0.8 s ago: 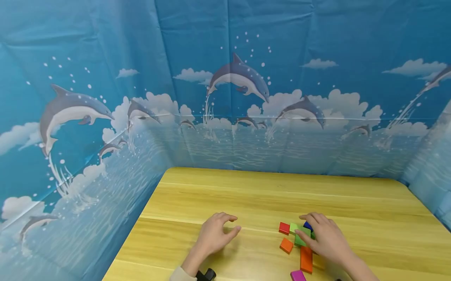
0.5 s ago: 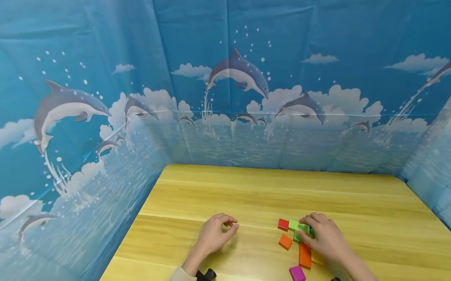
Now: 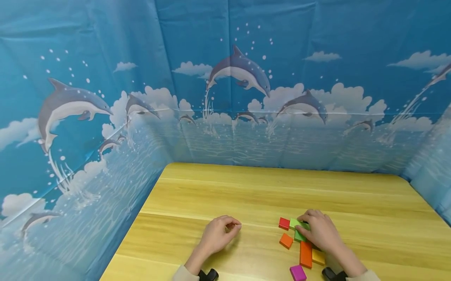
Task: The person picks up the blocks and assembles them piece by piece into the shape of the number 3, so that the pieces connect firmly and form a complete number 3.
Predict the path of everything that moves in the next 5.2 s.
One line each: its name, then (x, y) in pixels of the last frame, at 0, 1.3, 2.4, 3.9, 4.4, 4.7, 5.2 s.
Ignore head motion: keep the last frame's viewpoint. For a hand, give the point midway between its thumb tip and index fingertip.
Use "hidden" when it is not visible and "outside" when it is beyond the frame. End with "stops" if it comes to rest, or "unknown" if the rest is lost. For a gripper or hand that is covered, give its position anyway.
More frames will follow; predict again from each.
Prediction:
light green rectangular block: (295, 224) (287, 230) (258, 236) (248, 234) stops
red square block: (284, 223) (284, 223) (284, 223) (267, 221) (270, 230) (265, 234) (264, 236)
left hand: (248, 227) (254, 233) (261, 239) (249, 235) stops
right hand: (303, 225) (289, 232) (267, 239) (278, 226) (280, 232) (275, 236) (274, 238)

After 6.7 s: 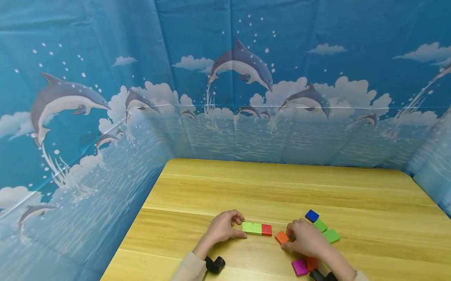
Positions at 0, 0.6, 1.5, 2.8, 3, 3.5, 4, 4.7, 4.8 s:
orange square block: (282, 238) (281, 228) (272, 219) stops
magenta square block: (300, 267) (300, 267) (300, 267) (300, 267) (300, 267) (300, 267) (301, 269) (285, 249) (282, 247)
right hand: (292, 244) (290, 232) (281, 221) (277, 228) (277, 228) (281, 227) (304, 264) (288, 251) (287, 248)

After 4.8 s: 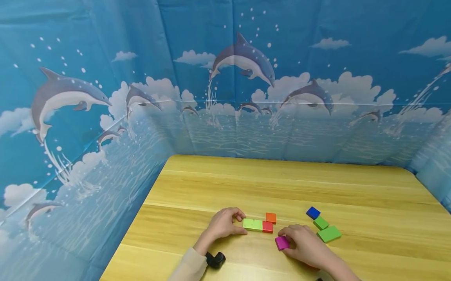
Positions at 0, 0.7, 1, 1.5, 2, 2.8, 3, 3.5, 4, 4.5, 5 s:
magenta square block: (282, 243) (277, 239) (276, 239) (274, 239) stops
green square block: (305, 237) (305, 237) (305, 237) (305, 237) (305, 237) (305, 237) (305, 237) (305, 237) (304, 237) (297, 242) (287, 251)
right hand: (287, 244) (282, 242) (285, 245) (284, 242) (282, 240) (284, 239) (294, 232) (323, 241) (313, 242) (299, 243) (290, 254)

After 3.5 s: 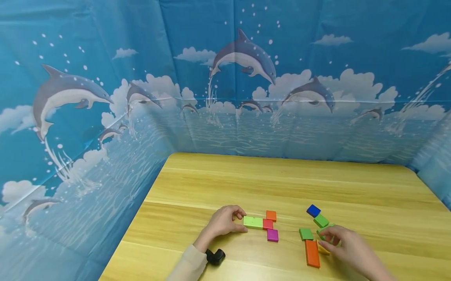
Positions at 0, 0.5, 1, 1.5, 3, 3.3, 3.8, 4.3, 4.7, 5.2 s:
green square block: (306, 234) (305, 235) (298, 239) (288, 249) (274, 248) stops
right hand: (323, 239) (314, 240) (300, 241) (290, 252) (282, 256) (282, 255) (283, 255) (285, 250) (325, 236) (313, 252)

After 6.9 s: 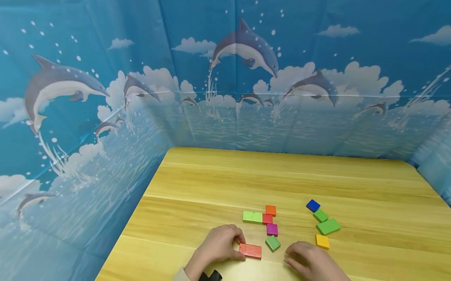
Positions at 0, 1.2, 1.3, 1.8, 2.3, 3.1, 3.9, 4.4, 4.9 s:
orange rectangular block: (250, 251) (255, 248) (256, 248) (253, 245) (252, 239) hidden (253, 240) stops
left hand: (252, 253) (257, 249) (258, 250) (255, 247) (254, 241) unknown

